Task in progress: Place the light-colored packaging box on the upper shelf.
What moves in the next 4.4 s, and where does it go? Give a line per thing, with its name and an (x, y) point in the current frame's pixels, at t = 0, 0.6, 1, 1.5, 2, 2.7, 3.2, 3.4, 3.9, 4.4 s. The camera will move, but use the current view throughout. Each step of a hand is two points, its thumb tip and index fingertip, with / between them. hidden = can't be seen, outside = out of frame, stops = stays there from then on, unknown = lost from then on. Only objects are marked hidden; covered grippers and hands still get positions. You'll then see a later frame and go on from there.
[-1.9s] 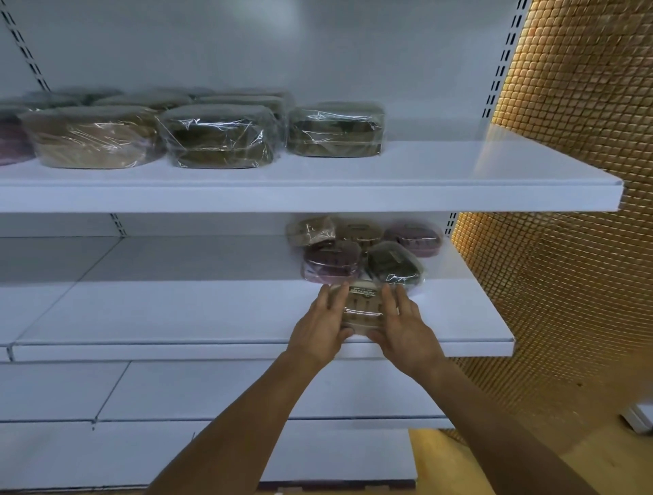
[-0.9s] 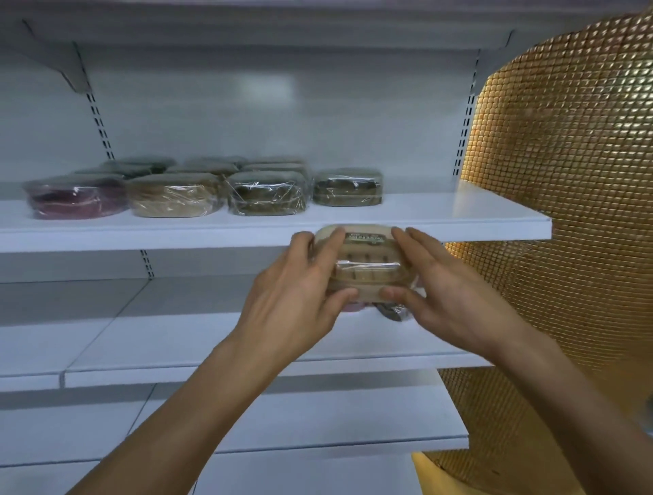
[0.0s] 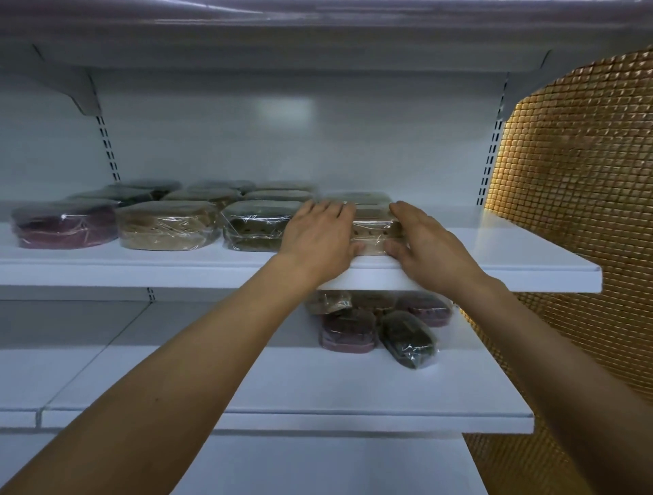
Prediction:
purple wrapped soap box: (349, 330) (349, 330) (349, 330) (349, 330) (349, 330) (346, 348) (350, 379) (353, 372) (362, 333) (371, 257)
left hand: (363, 239)/(351, 202) (350, 244)/(335, 209) (341, 326)/(333, 281) (338, 375)/(326, 334) (343, 359)/(327, 323) (349, 369)/(330, 323) (343, 403)/(327, 348) (343, 398)/(328, 333) (350, 365)/(330, 277) (357, 278)/(341, 217)
right hand: (386, 241)/(391, 204) (380, 245)/(387, 203) (396, 336)/(387, 295) (380, 389)/(381, 346) (363, 374)/(371, 338) (349, 371)/(367, 332) (360, 399)/(371, 352) (367, 396)/(379, 341) (390, 367)/(402, 288) (392, 275)/(400, 223)

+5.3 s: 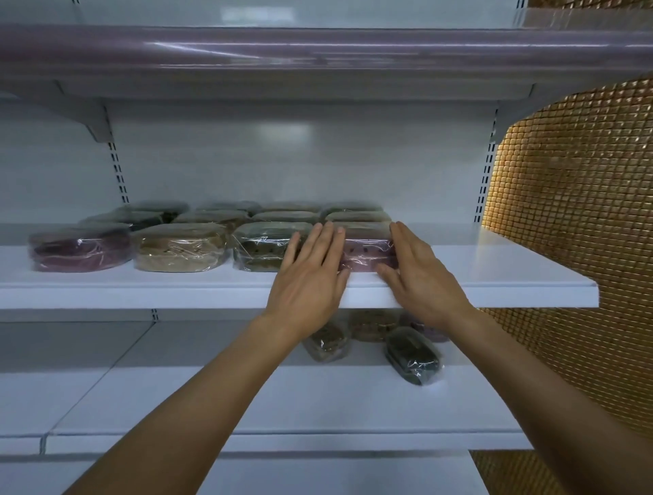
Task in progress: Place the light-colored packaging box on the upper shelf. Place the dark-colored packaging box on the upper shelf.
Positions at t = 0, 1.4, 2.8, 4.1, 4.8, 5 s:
beige wrapped soap box: (326, 342) (326, 342) (344, 391) (484, 282) (445, 241) (445, 242)
left hand: (346, 268)/(335, 228) (330, 377)/(313, 350) (338, 417)/(319, 375) (471, 300)/(446, 253) (438, 249)/(424, 229) (435, 249)/(427, 229)
right hand: (378, 264)/(392, 224) (338, 384)/(353, 349) (359, 426)/(368, 374) (511, 311)/(519, 248) (483, 254)/(483, 224) (489, 254)/(486, 228)

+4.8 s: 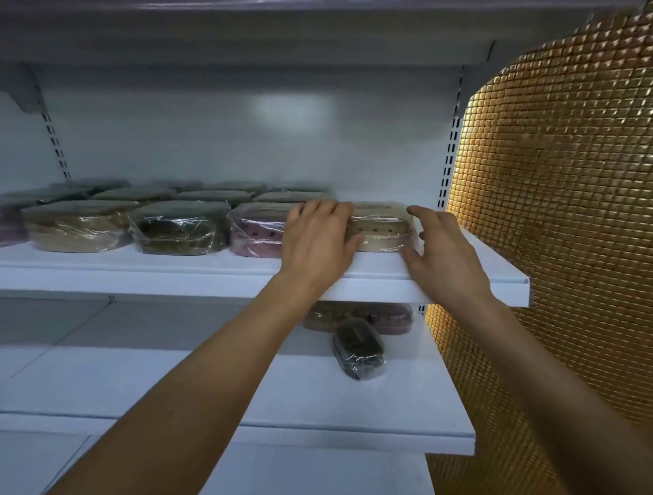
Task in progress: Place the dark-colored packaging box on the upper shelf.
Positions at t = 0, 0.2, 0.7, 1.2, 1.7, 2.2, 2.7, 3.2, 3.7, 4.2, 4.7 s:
dark green wrapped soap box: (358, 348) (358, 348) (358, 348) (358, 348) (356, 346) (348, 357) (348, 387) (342, 412) (335, 402) (348, 335) (389, 278)
left hand: (359, 235)/(347, 212) (353, 234)/(347, 211) (324, 340)/(330, 302) (334, 384)/(331, 337) (329, 383)/(316, 342) (326, 382)/(316, 335) (338, 413)/(323, 359) (328, 443)/(322, 377) (312, 442)/(309, 363) (315, 382)/(312, 291) (358, 314)/(356, 237)
right hand: (407, 241)/(411, 207) (411, 241)/(412, 212) (403, 334)/(398, 302) (373, 391)/(383, 349) (344, 376)/(380, 334) (346, 384)/(366, 345) (371, 420)/(370, 363) (347, 451)/(362, 380) (346, 452)/(358, 365) (359, 395)/(378, 284) (402, 324)/(412, 238)

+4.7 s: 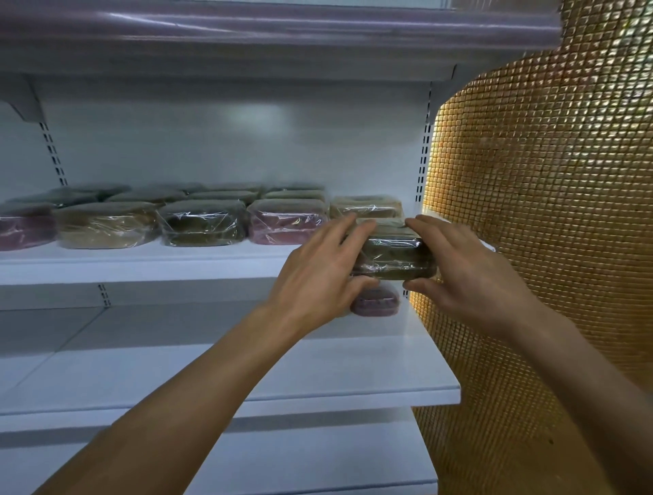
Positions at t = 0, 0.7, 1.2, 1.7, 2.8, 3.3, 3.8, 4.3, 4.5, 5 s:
beige wrapped soap box: (366, 209) (366, 209) (366, 198) (364, 191) (355, 188) stops
dark green wrapped soap box: (393, 250) (381, 227) (383, 225) (376, 213) (363, 204) stops
left hand: (373, 277)/(368, 218) (370, 232)/(360, 199) (374, 206)/(355, 197) (372, 202)/(356, 199) (358, 239)/(355, 223) (333, 327)/(327, 299) (325, 363)/(310, 338) (320, 334)/(302, 305) (320, 325)/(301, 296) (304, 326)/(300, 305)
right hand: (406, 283)/(411, 216) (394, 230)/(398, 200) (397, 225)/(401, 199) (384, 214)/(387, 191) (376, 232)/(381, 199) (374, 321)/(361, 293) (344, 371)/(346, 346) (327, 338)/(342, 304) (324, 330)/(345, 297) (334, 328)/(348, 303)

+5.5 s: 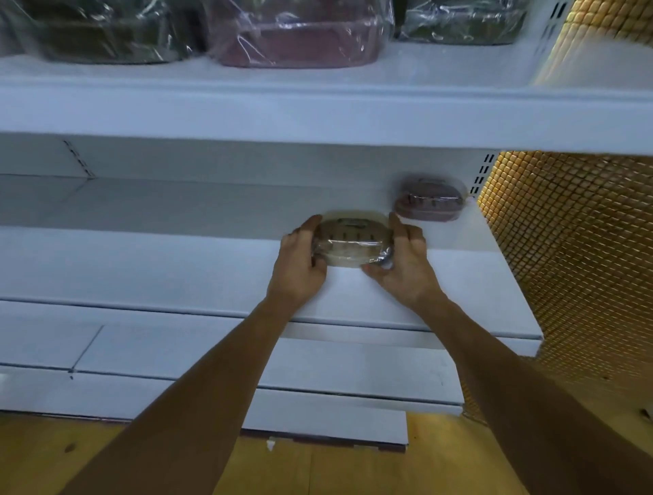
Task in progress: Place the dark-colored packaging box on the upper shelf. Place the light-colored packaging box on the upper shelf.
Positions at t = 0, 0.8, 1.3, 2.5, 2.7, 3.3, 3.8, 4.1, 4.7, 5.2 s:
beige wrapped soap box: (353, 240) (354, 292) (403, 298) (477, 43) (464, 39) (453, 36) stops
left hand: (318, 260)/(319, 219) (346, 327)/(325, 260) (379, 355)/(359, 222) (463, 36)/outside (433, 31)/outside (427, 147)/(452, 52) (417, 269)/(425, 217) (410, 293)/(394, 244) (411, 253)/(392, 213) (407, 224)/(403, 180)
right hand: (362, 268)/(391, 216) (357, 330)/(383, 257) (420, 371)/(470, 232) (538, 54)/outside (516, 51)/outside (575, 113)/outside (513, 290)/(499, 227) (467, 302)/(478, 249) (430, 257)/(467, 216) (428, 230)/(467, 186)

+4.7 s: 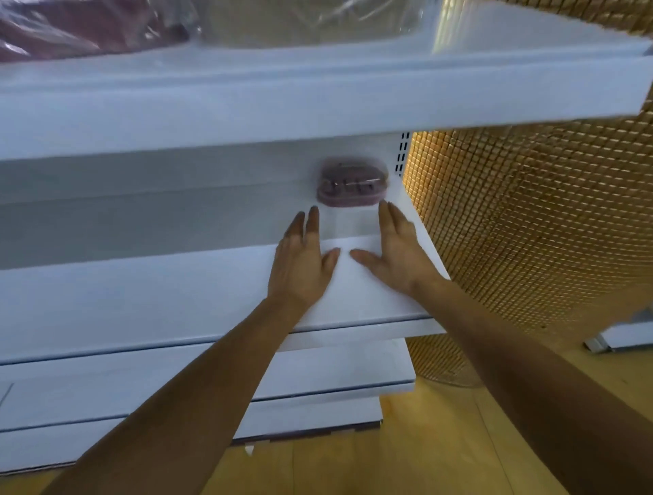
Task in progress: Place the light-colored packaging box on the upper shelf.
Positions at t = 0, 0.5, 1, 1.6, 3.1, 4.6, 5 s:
purple wrapped soap box: (352, 185) (352, 185) (348, 204) (342, 270) outside outside outside
left hand: (334, 246)/(310, 206) (332, 215)/(320, 169) (344, 233)/(319, 188) (339, 300)/(305, 242) unknown
right hand: (353, 247)/(386, 199) (353, 218)/(384, 168) (347, 228)/(377, 185) (349, 298)/(371, 237) unknown

